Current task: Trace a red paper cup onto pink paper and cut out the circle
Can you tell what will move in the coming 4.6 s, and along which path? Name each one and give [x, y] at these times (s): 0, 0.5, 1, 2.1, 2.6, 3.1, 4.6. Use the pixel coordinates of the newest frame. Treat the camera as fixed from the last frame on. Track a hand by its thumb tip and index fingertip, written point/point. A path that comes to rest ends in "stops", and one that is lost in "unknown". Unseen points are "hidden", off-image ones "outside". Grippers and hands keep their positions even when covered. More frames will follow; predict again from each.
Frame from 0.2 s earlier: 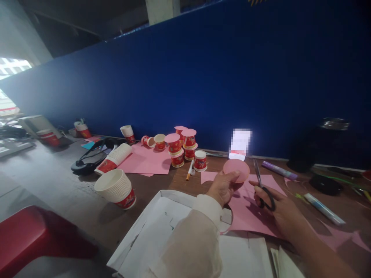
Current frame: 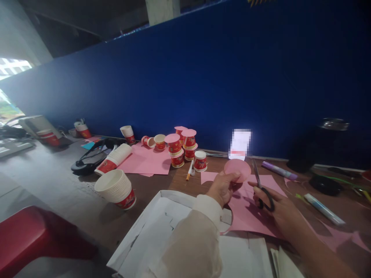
pink paper circle: [238, 171] [238, 171] [247, 183] [247, 187] [249, 183] [236, 176] [236, 175]
black-handled scissors: [260, 186] [258, 187] [269, 187] [267, 188] [270, 186] [258, 188] hidden
left hand: [243, 172]/[234, 171] [242, 170]/[234, 170] [253, 182]/[250, 178] [240, 164]/[243, 176] [255, 181]/[253, 178] [244, 172]/[237, 174] [243, 169]/[239, 172]
right hand: [252, 185]/[249, 184] [251, 186]/[247, 186] [256, 188]/[256, 179] [251, 190]/[255, 186] [255, 188]/[258, 183] [250, 187]/[246, 184] unknown

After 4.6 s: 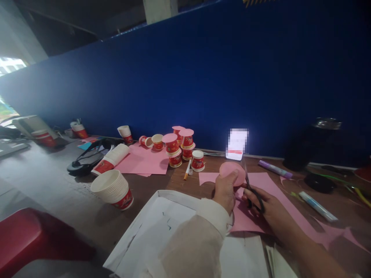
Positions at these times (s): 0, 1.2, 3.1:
left hand: [240, 168]/[236, 171] [231, 166]/[232, 175] [233, 165]/[230, 172]

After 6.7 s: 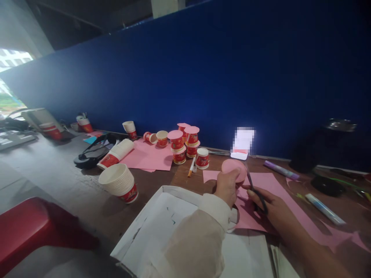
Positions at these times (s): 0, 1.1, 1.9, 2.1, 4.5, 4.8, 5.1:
left hand: [241, 166]/[237, 168] [240, 167]/[235, 168] [237, 167]/[235, 169] [236, 167]/[235, 170] [246, 170]/[242, 171] stops

